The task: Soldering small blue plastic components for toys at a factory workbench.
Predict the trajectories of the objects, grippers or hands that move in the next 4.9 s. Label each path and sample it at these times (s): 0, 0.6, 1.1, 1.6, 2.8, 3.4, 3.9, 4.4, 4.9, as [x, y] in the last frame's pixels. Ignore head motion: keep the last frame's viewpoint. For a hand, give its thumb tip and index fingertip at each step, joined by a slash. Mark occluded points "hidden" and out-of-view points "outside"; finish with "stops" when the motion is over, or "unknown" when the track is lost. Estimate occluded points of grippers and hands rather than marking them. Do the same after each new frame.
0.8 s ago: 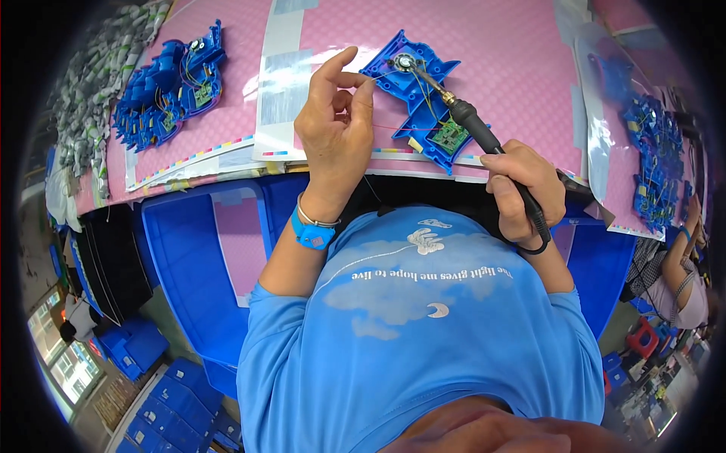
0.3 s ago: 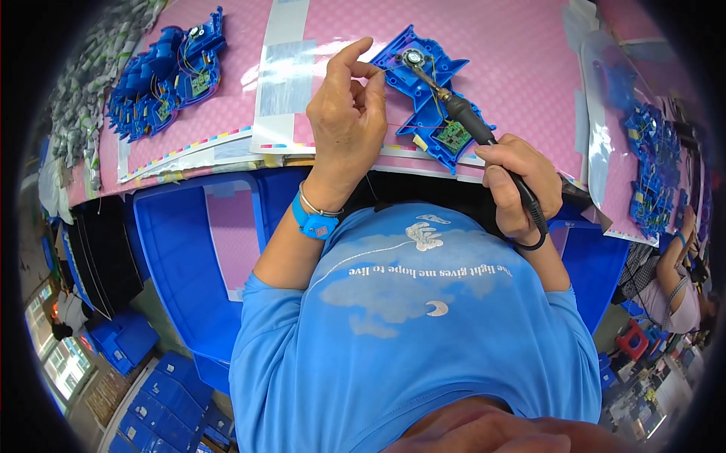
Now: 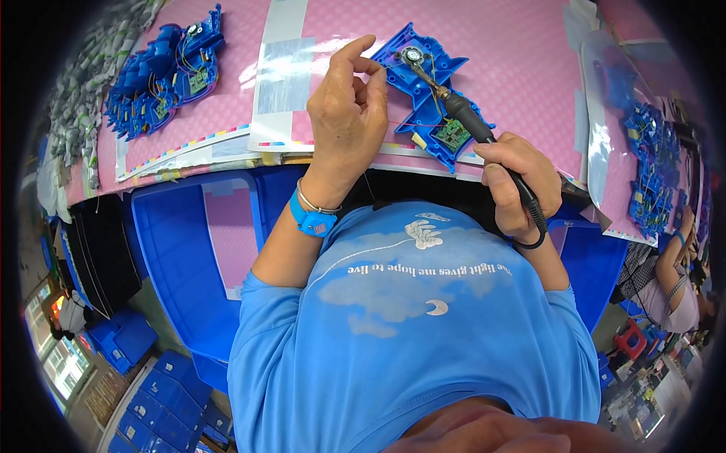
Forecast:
black-handled soldering iron: [472, 122] [465, 117] [462, 115] [467, 113] [469, 113] [501, 112] [541, 113] [497, 121] [484, 115]
left hand: [380, 74]/[371, 41] [364, 80]/[355, 47] [375, 75]/[368, 37] [368, 140]/[385, 122] [381, 104]/[386, 90] [377, 97]/[388, 86] [418, 81]/[421, 77] [399, 94]/[408, 80] [402, 91]/[409, 79]
right hand: [494, 166]/[483, 144] [487, 157]/[475, 134] [484, 155]/[472, 133] [495, 157]/[482, 132] [494, 156]/[482, 133] [524, 163]/[517, 138] [560, 164]/[555, 133] [524, 167]/[513, 142] [508, 155]/[499, 134]

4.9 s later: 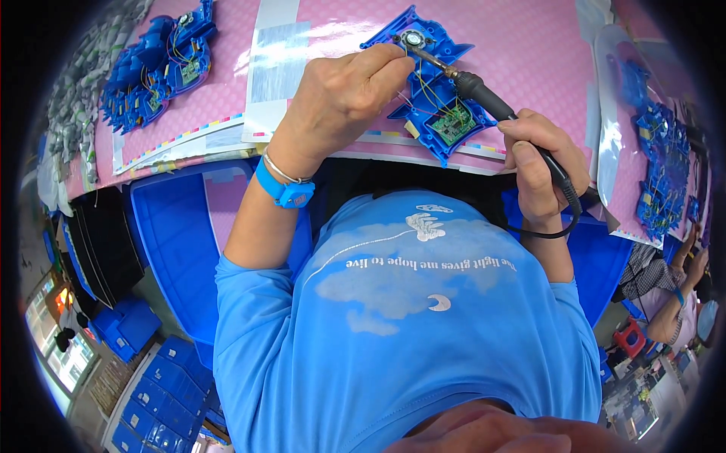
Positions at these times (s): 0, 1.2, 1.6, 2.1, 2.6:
black-handled soldering iron: [489, 104] [508, 105] [533, 104] [565, 120] [508, 107]
blue toy shell with speaker and circuit board: [429, 85] [429, 85] [429, 85] [309, 32] hidden
left hand: [402, 77]/[409, 64] [398, 83]/[408, 64] [378, 129]/[390, 105] [274, 36]/[294, 25] [218, 50]/[227, 38]
right hand: [515, 149]/[505, 125] [533, 157]/[521, 129] [554, 150]/[543, 124] [581, 165]/[577, 138] [492, 135]/[505, 112]

